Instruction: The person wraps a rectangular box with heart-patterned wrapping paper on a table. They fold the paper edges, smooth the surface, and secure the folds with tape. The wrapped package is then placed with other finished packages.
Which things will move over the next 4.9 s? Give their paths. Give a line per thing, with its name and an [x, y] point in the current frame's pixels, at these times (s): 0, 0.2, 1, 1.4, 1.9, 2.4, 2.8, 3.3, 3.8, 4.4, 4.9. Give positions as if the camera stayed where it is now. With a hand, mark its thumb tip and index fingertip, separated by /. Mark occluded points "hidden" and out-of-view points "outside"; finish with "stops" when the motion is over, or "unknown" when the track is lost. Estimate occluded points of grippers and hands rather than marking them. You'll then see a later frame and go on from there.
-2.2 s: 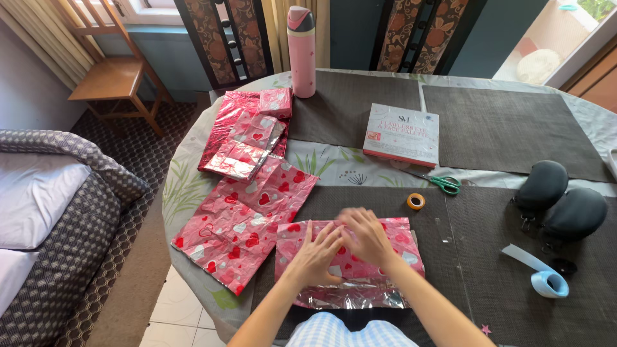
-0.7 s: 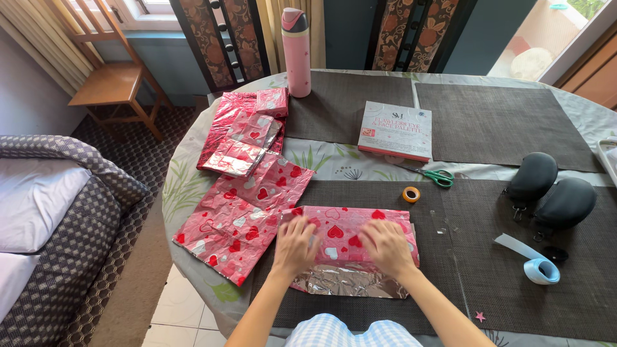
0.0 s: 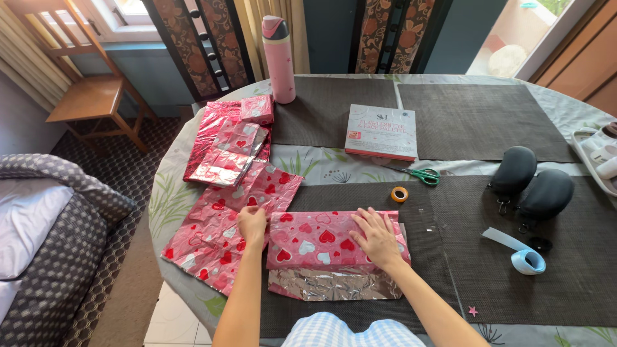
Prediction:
left hand: [262, 210]/[259, 208] [272, 202]/[265, 198] [341, 269]/[354, 245] [342, 269]/[354, 244] [343, 269]/[354, 245] [343, 273]/[354, 256] [332, 307]/[335, 290] [332, 283]/[332, 276] [308, 260]/[310, 253] [312, 251]/[307, 243] [294, 245]/[288, 238]
right hand: [351, 234]/[357, 214] [383, 213]/[391, 206] [407, 229]/[415, 223] [408, 229]/[417, 220] [405, 220]/[405, 221] [407, 227]/[417, 217] [357, 281]/[351, 265] [354, 300]/[347, 267] [384, 253]/[381, 247] [348, 260]/[351, 245] [354, 251]/[357, 244]

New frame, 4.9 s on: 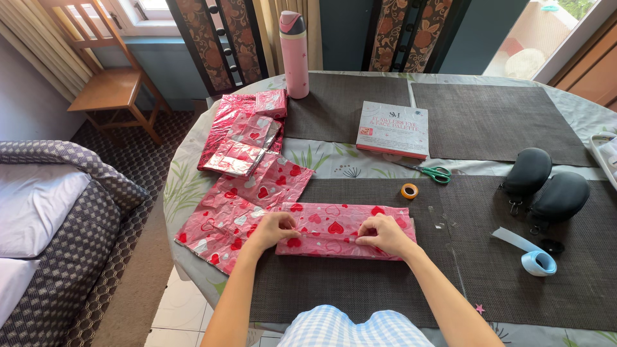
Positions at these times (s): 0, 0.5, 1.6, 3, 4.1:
small piece of clear tape: hidden hidden [450, 223] [450, 215] [348, 224]
left hand: [300, 235]/[295, 228] [353, 239]/[355, 221] [352, 235]/[345, 230] [343, 238]/[345, 231] [345, 237]/[342, 228]
right hand: [359, 243]/[362, 237] [356, 239]/[363, 236] [451, 224]/[451, 221] [452, 213]/[469, 211] [350, 236]/[344, 216]

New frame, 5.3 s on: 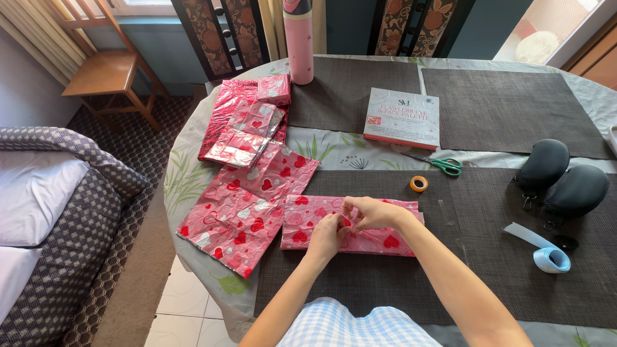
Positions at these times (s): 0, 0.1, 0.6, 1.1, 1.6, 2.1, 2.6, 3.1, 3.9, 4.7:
left hand: [349, 229]/[341, 226] [348, 228]/[342, 225] [349, 231]/[341, 224] [350, 232]/[342, 226] [349, 231]/[341, 226] [352, 233]/[343, 224] stops
right hand: [355, 232]/[346, 214] [356, 232]/[346, 214] [363, 231]/[352, 211] [361, 234]/[352, 217] [361, 235]/[352, 218] [363, 234]/[352, 217] [360, 232]/[354, 213] [361, 222]/[359, 204] [362, 223]/[359, 199] [370, 209]/[370, 198]

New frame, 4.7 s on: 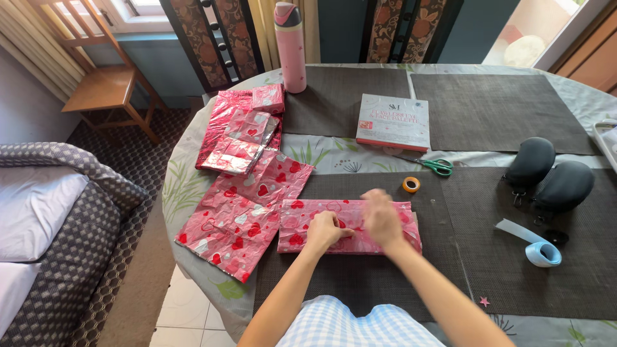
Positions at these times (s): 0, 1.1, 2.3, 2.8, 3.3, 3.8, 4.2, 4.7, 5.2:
box in pink heart-patterned wrapping paper: [349, 227] [349, 224] [351, 228] [346, 230] [340, 216] [347, 223] [348, 224] [345, 221] [343, 214]
left hand: [351, 234]/[335, 231] [327, 215]/[319, 192] [341, 211]/[333, 203] [347, 207]/[334, 208] [331, 188]/[328, 201] [325, 210]/[329, 214] [326, 218]/[326, 221] [325, 217]/[320, 214] [319, 211]/[311, 202]
right hand: [365, 207]/[364, 197] [364, 213]/[376, 187] [368, 251]/[360, 253] [364, 250]/[356, 253] [357, 229]/[358, 226] [366, 219]/[361, 215] [366, 220]/[365, 214] [361, 220]/[368, 204] [361, 218]/[368, 202]

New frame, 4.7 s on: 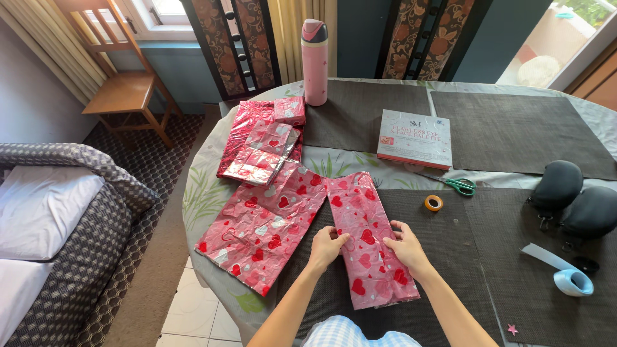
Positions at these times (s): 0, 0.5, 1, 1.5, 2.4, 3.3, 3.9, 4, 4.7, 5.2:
box in pink heart-patterned wrapping paper: [367, 239] [365, 232] [374, 233] stops
left hand: [347, 235]/[341, 231] [340, 228]/[332, 219] [347, 228]/[340, 217] [358, 274]/[359, 240] [361, 298]/[370, 269] [341, 285]/[357, 278] [352, 287]/[360, 282] [355, 286]/[363, 279] [366, 283]/[370, 276] [365, 294]/[374, 281]
right hand: [385, 238]/[390, 222] [384, 237]/[390, 220] [389, 228]/[391, 222] [396, 243]/[402, 226] [397, 303]/[386, 265] [415, 291]/[400, 280] [408, 292]/[400, 287] [406, 290]/[397, 283] [397, 286]/[389, 276] [406, 297]/[391, 282]

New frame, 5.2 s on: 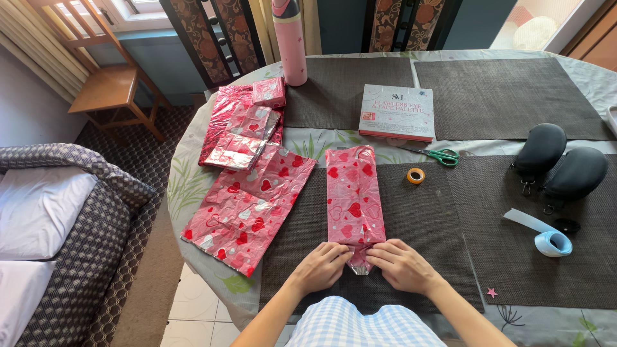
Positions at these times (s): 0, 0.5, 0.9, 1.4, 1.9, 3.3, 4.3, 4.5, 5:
box in pink heart-patterned wrapping paper: [354, 207] [358, 207] [360, 235] [348, 215] [352, 211] [357, 194] stops
left hand: [343, 268]/[351, 255] [336, 211]/[334, 210] [358, 212]/[355, 180] [340, 210]/[342, 208] [346, 210]/[329, 205] [336, 237]/[329, 213] [342, 250]/[342, 229] [341, 243]/[343, 226] [337, 262]/[341, 253]
right hand: [383, 268]/[367, 256] [383, 213]/[387, 206] [378, 235]/[368, 215] [389, 177]/[397, 162] [376, 217]/[378, 206] [382, 236]/[388, 213] [359, 259]/[351, 240] stops

